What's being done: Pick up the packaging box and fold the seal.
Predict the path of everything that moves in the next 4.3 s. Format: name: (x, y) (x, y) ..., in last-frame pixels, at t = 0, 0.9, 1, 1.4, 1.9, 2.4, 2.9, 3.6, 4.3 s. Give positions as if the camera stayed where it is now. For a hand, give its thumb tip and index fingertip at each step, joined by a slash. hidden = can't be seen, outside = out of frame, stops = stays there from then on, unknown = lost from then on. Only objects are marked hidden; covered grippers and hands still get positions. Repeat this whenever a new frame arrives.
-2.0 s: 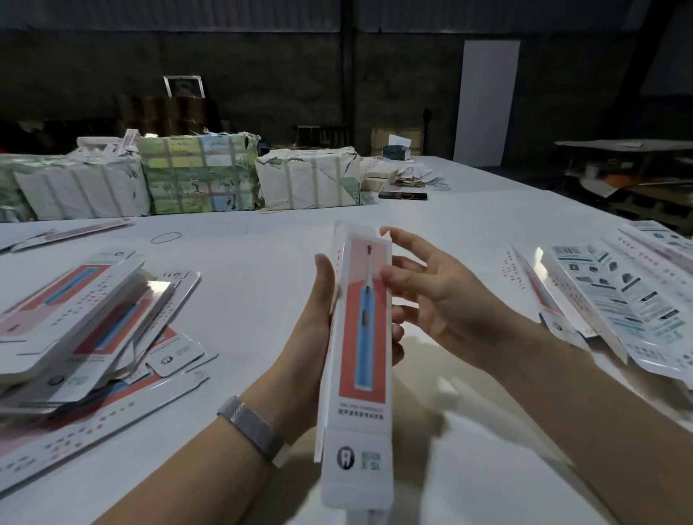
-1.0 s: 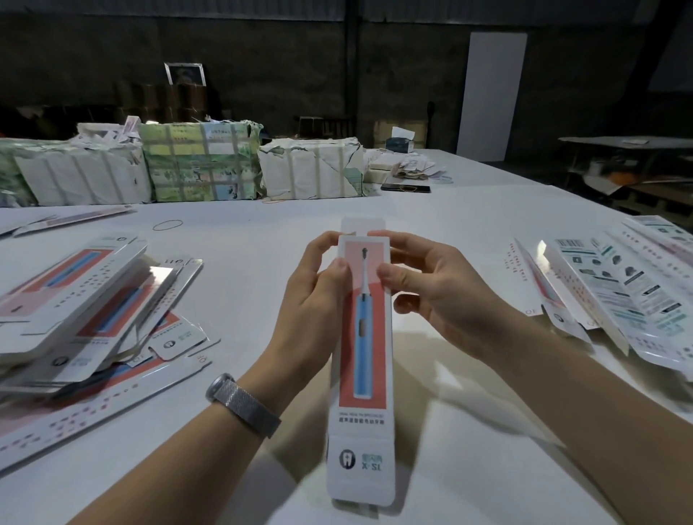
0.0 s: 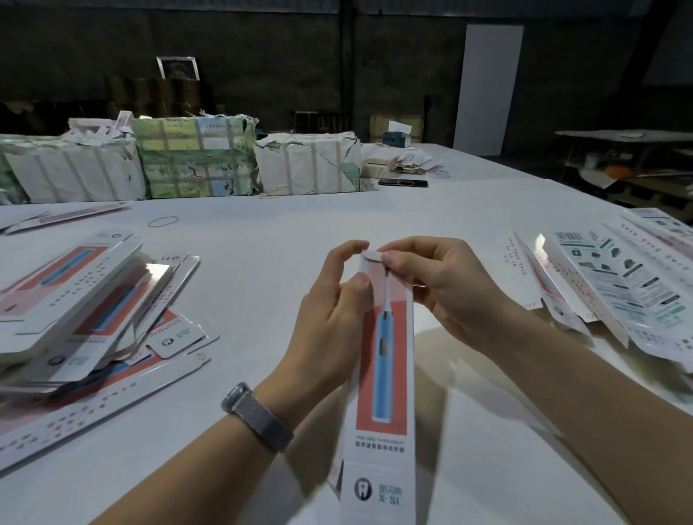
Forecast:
white and pink toothbrush box: (382, 373) (380, 373) (378, 372) (370, 375) (377, 376) (373, 370) (410, 322) outside hidden
left hand: (366, 268)/(375, 246) (371, 269)/(383, 238) (366, 266)/(379, 235) (356, 268)/(374, 244) (372, 269)/(382, 235) (367, 264)/(376, 253) (350, 239)/(344, 222) (356, 262)/(386, 267) (179, 267)/(159, 224)
right hand: (382, 252)/(375, 261) (393, 244)/(391, 262) (394, 233)/(382, 254) (397, 238)/(380, 256) (395, 245)/(378, 256) (391, 235)/(374, 257) (357, 286)/(362, 224) (687, 235)/(680, 219) (316, 297)/(303, 291)

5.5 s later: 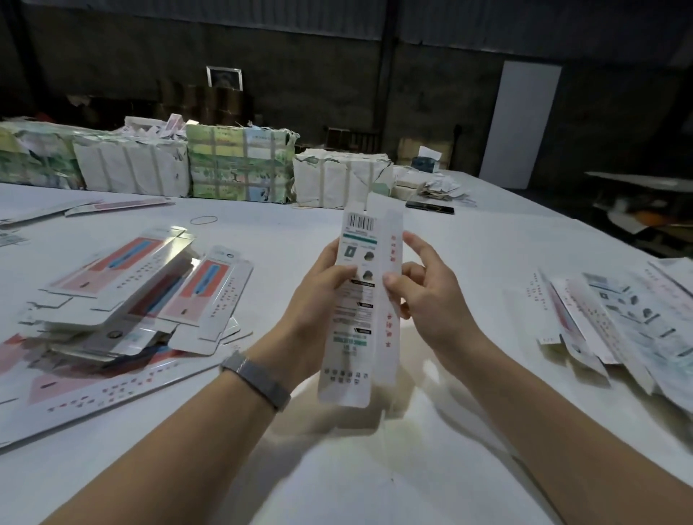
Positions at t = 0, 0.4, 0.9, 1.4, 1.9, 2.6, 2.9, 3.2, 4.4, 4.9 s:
white and pink toothbrush box: (363, 308) (366, 323) (378, 343) (407, 349) (398, 339) (392, 343) (400, 353) (403, 361) stops
left hand: (355, 268)/(371, 241) (335, 245)/(387, 257) (366, 256)/(421, 286) (395, 261)/(438, 303) (374, 253)/(387, 247) (368, 257)/(380, 239) (384, 264)/(387, 236) (385, 268)/(395, 250) (395, 275)/(401, 244) (384, 272)/(389, 251)
right hand: (388, 271)/(399, 231) (378, 282)/(386, 236) (393, 245)/(395, 256) (423, 240)/(414, 271) (401, 241)/(409, 210) (390, 253)/(383, 247) (406, 266)/(421, 226) (410, 265)/(401, 249) (429, 230)/(395, 248) (426, 226)/(380, 242)

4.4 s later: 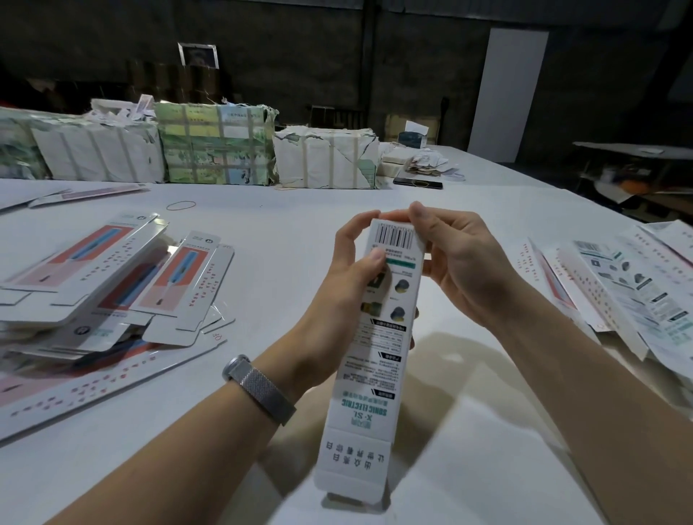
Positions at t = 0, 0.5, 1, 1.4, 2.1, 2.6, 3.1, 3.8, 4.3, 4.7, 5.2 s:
white and pink toothbrush box: (375, 352) (371, 347) (517, 230) outside (651, 257) stops
white and pink toothbrush box: (80, 259) (80, 259) (80, 259) (80, 259) (80, 259) (76, 262) (300, 218) (343, 306) (353, 321) (373, 336) (368, 318)
left hand: (380, 251)/(385, 218) (368, 249)/(373, 226) (350, 213)/(341, 176) (351, 227)/(377, 222) (301, 285)/(302, 257) (168, 264)/(160, 236) (276, 233)/(272, 174) (335, 223)/(386, 235) (350, 234)/(400, 270) (370, 239)/(406, 271) (348, 232)/(360, 203)
right hand: (414, 201)/(379, 222) (411, 196)/(363, 217) (407, 224)/(415, 174) (650, 262)/(658, 232) (335, 268)/(329, 267) (328, 295)/(317, 294) (350, 252)/(351, 219) (369, 252)/(367, 194) (379, 221)/(388, 237) (390, 205)/(414, 240) (377, 220)/(382, 195)

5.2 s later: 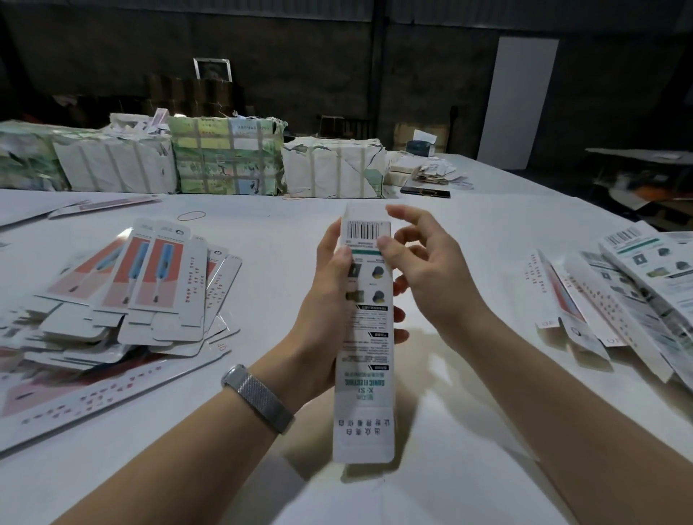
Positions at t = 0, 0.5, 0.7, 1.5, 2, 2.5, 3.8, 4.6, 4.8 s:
white and pink toothbrush box: (366, 333) (362, 348) (360, 347) (372, 366) (377, 367) (374, 369) (635, 230) (662, 296) (662, 296)
white and pink toothbrush box: (170, 278) (170, 278) (170, 278) (170, 278) (170, 278) (170, 278) (170, 278) (170, 278) (162, 257)
left hand: (349, 245)/(362, 216) (347, 248)/(360, 238) (351, 248)/(360, 235) (367, 255)/(380, 239) (378, 258)/(377, 216) (371, 257)/(381, 229) (353, 234)/(348, 196) (269, 281)/(276, 247) (203, 294)/(201, 251)
right hand: (379, 233)/(384, 209) (380, 238)/(369, 235) (383, 244)/(374, 235) (382, 244)/(374, 247) (397, 229)/(390, 246) (396, 225)/(385, 249) (562, 200)/(579, 155) (328, 286)/(319, 287) (328, 322)/(315, 325)

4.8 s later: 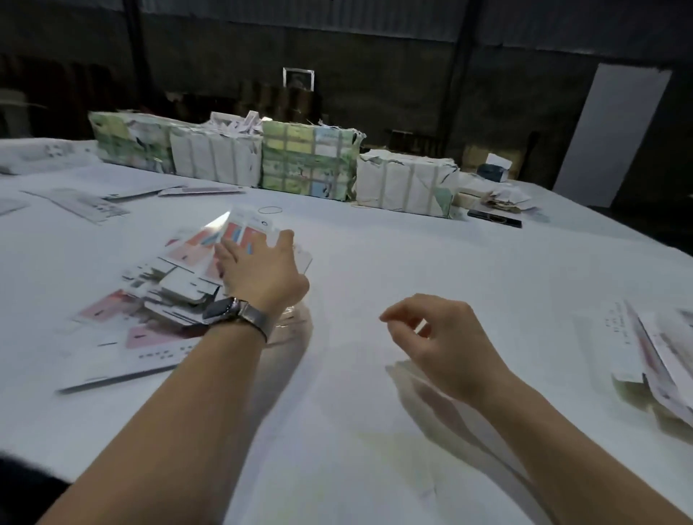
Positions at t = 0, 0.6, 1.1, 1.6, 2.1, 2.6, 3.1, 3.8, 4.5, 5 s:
white and pink toothbrush box: (256, 242) (332, 272) (431, 311) (429, 338) (442, 362) (446, 360) (453, 372) (452, 381) (459, 389) (460, 386)
left hand: (280, 281)/(284, 243) (328, 254)/(343, 221) (419, 316)/(454, 250) (435, 263)/(472, 271) (443, 276)/(458, 253) (430, 276)/(454, 246) (441, 274)/(458, 260) (448, 275)/(461, 259) (458, 283)/(464, 251) (470, 284)/(467, 237)
right hand: (393, 328)/(380, 328) (416, 301)/(409, 295) (455, 269)/(484, 221) (466, 259)/(477, 239) (479, 260)/(510, 251) (476, 246)/(503, 226) (475, 257)/(470, 243) (481, 262)/(495, 224) (468, 269)/(462, 266) (478, 258)/(471, 268)

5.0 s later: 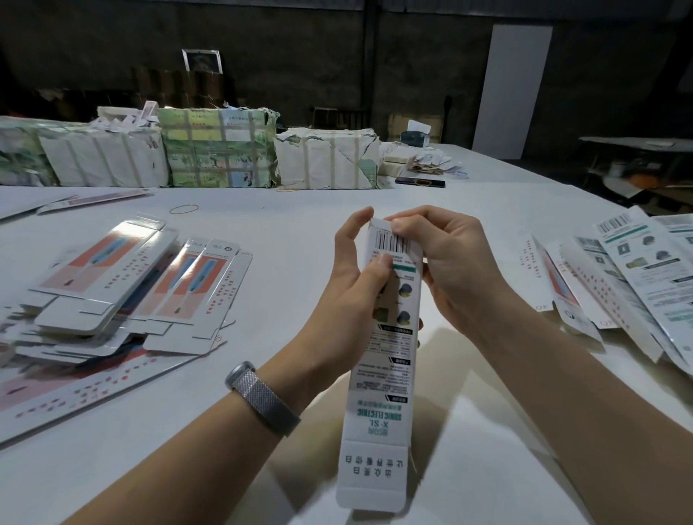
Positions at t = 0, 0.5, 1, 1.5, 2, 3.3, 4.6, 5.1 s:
white and pink toothbrush box: (386, 357) (380, 354) (384, 316) (574, 237) outside hidden hidden hidden
white and pink toothbrush box: (102, 265) (102, 265) (102, 265) hidden hidden (275, 220) (345, 344) (356, 344)
left hand: (387, 250)/(376, 202) (371, 247)/(376, 217) (354, 224)/(350, 192) (338, 214)/(339, 184) (361, 244)/(376, 240) (250, 246)/(268, 194) (345, 254)/(387, 257) (373, 250)/(401, 246)
right hand: (393, 222)/(387, 233) (405, 202)/(374, 224) (354, 232)/(369, 190) (520, 198)/(544, 137) outside (349, 271)/(344, 255) (365, 266)/(374, 235) (390, 237)/(410, 239)

